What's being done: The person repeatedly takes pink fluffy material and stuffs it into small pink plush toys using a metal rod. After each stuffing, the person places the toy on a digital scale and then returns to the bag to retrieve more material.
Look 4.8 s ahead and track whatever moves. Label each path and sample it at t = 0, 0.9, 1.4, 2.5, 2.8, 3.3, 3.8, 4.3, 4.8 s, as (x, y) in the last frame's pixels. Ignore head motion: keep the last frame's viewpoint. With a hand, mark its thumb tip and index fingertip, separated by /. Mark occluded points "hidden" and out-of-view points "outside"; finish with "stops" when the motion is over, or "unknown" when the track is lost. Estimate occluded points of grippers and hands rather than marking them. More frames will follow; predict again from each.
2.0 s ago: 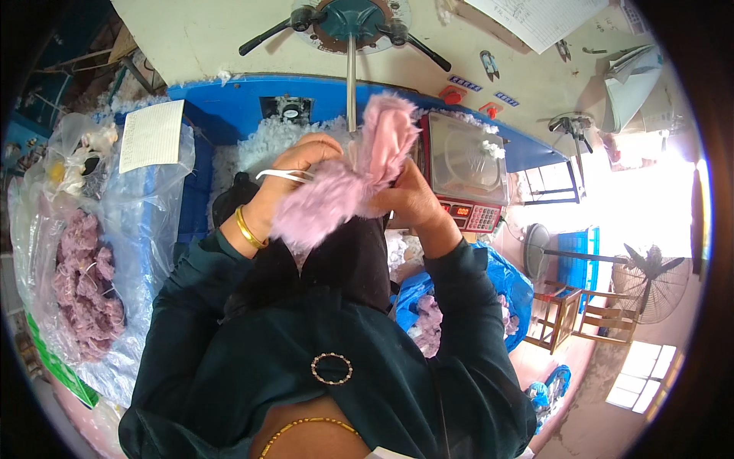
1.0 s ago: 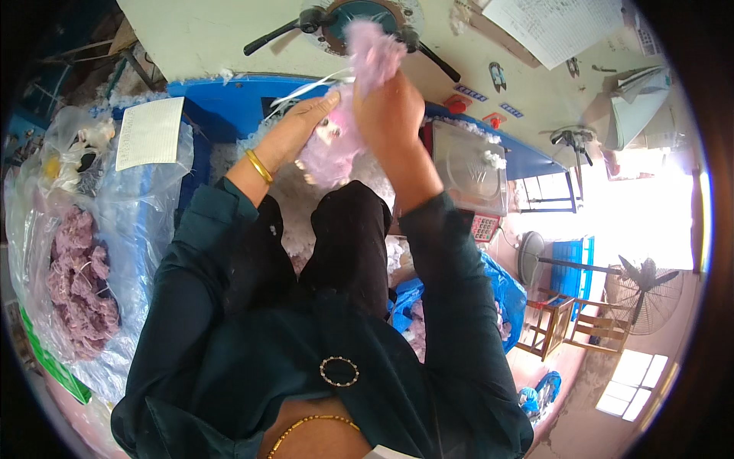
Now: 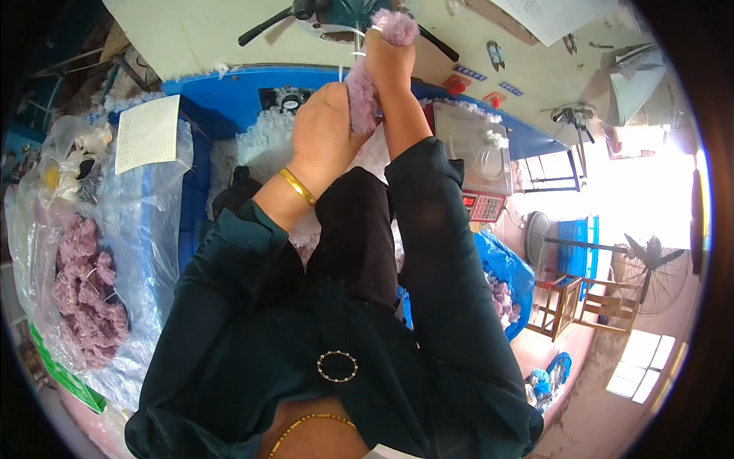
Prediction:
pink plush bunny toy: (362, 92) (323, 150) (339, 75) (327, 90) (339, 81) (343, 123) (341, 113) (338, 128) (331, 92)
left hand: (368, 124)/(346, 102) (336, 145)/(354, 154) (360, 116)/(350, 112) (348, 119)/(336, 123) (357, 87)/(350, 104) (330, 120)/(356, 124) (360, 145)/(355, 106) (332, 149)/(339, 129) (357, 127)/(357, 108)
right hand: (370, 40)/(377, 34) (333, 164)/(337, 169) (346, 57)/(363, 62) (344, 65)/(355, 76) (348, 52)/(358, 67) (361, 103)/(377, 120) (365, 104)/(376, 115) (365, 116)/(376, 133) (335, 110)/(358, 88)

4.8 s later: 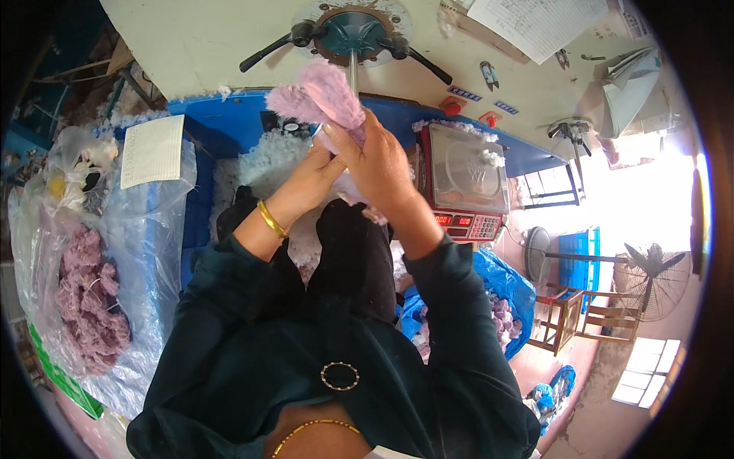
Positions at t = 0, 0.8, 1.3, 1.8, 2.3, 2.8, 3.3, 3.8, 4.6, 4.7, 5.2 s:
pink plush bunny toy: (330, 115) (361, 131) (355, 116) (365, 187) (465, 177) (433, 161) hidden hidden hidden hidden hidden
pink plush bunny toy: hidden hidden hidden hidden hidden hidden (99, 277) (105, 278) (300, 201) (314, 192) (336, 210)
left hand: (353, 151)/(354, 132) (368, 162)/(338, 117) (356, 109)/(331, 89) (352, 208)/(353, 173) (311, 223)/(318, 223) (294, 233)/(296, 232) (115, 276)/(107, 273) (94, 283)/(97, 281) (291, 218)/(299, 199) (301, 214)/(309, 197) (325, 249)/(325, 225)
right hand: (332, 135)/(354, 113) (384, 97)/(368, 109) (370, 57)/(358, 74) (370, 213)/(395, 153) (490, 170)/(501, 171) (434, 174)/(435, 165) (509, 247)/(510, 236) (373, 219)/(367, 200) (307, 220)/(302, 199) (324, 222)/(311, 199) (343, 245)/(326, 196)

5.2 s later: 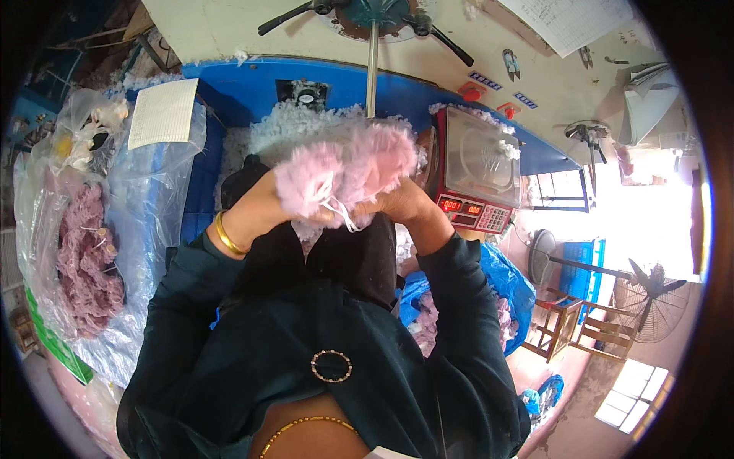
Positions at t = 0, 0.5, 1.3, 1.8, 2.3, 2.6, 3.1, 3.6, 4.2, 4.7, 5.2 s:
pink plush bunny toy: (344, 178) (361, 191) (361, 93) (388, 139) (370, 104) (373, 122) (330, 153) (356, 74) (354, 86) (355, 102) (353, 120)
left hand: (329, 217)/(331, 193) (342, 173)/(348, 157) (353, 74)/(366, 72) (358, 135)/(350, 105) (366, 128)/(350, 97) (349, 138)/(349, 117) (344, 127)/(358, 135) (380, 123)/(363, 120) (351, 90)/(358, 94) (345, 131)/(342, 116) (356, 158)/(363, 128)
right hand: (348, 214)/(336, 164) (376, 196)/(377, 168) (382, 52)/(391, 42) (377, 129)/(385, 107) (386, 49)/(400, 42) (386, 96)/(381, 88) (336, 183)/(358, 185) (365, 56)/(382, 63) (361, 42)/(372, 53) (357, 63)/(373, 71) (363, 84)/(376, 95)

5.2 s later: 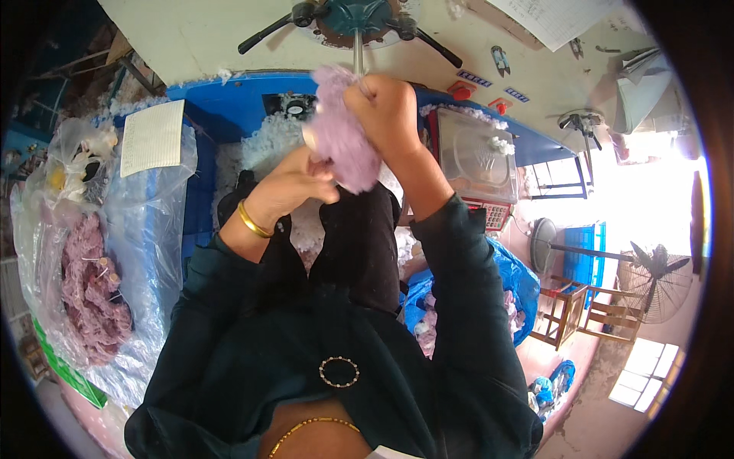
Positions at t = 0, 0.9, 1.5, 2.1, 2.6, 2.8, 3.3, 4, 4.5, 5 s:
pink plush bunny toy: (342, 135) (339, 104) (347, 123) (335, 117) (355, 111) (357, 93) (378, 154) (483, 164) (345, 229) (381, 85)
left hand: (348, 176)/(352, 142) (350, 150)/(353, 123) (325, 101)/(356, 114) (356, 134)/(362, 117) (353, 131)/(341, 113) (361, 94)/(341, 98) (326, 191)/(333, 161) (278, 205)/(289, 206) (319, 208)/(324, 193) (358, 151)/(345, 136)
right hand: (349, 97)/(362, 106) (360, 103)/(373, 111) (368, 117)/(382, 129) (348, 163)/(356, 96) (342, 136)/(373, 83) (352, 94)/(368, 71) (390, 176)/(408, 132) (506, 150)/(516, 163) (370, 257)/(359, 201) (344, 137)/(381, 91)

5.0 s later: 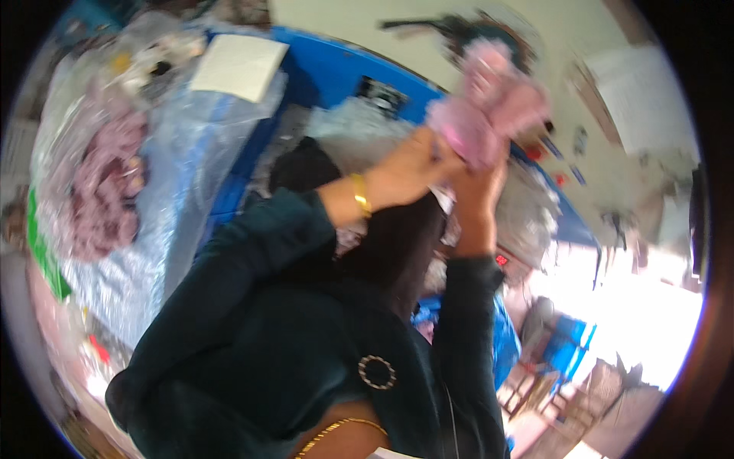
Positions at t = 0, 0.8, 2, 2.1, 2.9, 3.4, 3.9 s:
pink plush bunny toy: hidden (125, 170) (401, 231) (402, 230) (445, 135) (454, 152) (469, 130)
left hand: (454, 170)/(445, 151) (149, 165)/(147, 160) (398, 225)/(410, 211) (395, 227)/(407, 216) (452, 118)/(455, 120) (441, 143)/(443, 137) (461, 158)/(456, 135)
right hand: (445, 152)/(491, 129) (496, 280)/(500, 268) (409, 234)/(404, 215) (407, 235)/(403, 218) (469, 124)/(490, 110) (480, 130)/(496, 124) (493, 81)/(493, 81)

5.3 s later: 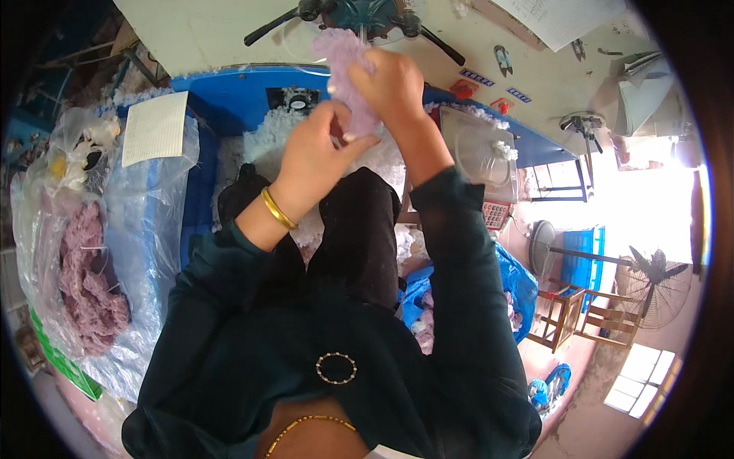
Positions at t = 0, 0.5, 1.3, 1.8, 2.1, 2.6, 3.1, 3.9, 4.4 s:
pink plush bunny toy: (349, 86) (345, 84) (348, 84) (350, 109) (351, 76) (344, 109) (332, 94) (346, 93) (355, 93)
left hand: (367, 137)/(348, 122) (341, 77)/(341, 90) (365, 91)/(358, 94) (353, 140)/(358, 128) (358, 139)/(365, 112) (328, 137)/(333, 116) (351, 113)/(356, 104) (354, 105)/(350, 91) (367, 70)/(344, 75)
right hand: (352, 71)/(369, 75) (348, 42)/(361, 47) (350, 51)/(361, 56) (364, 111)/(381, 118) (362, 99)/(379, 104) (356, 108)/(376, 119) (333, 109)/(361, 75) (363, 80)/(373, 75) (364, 37)/(368, 52)

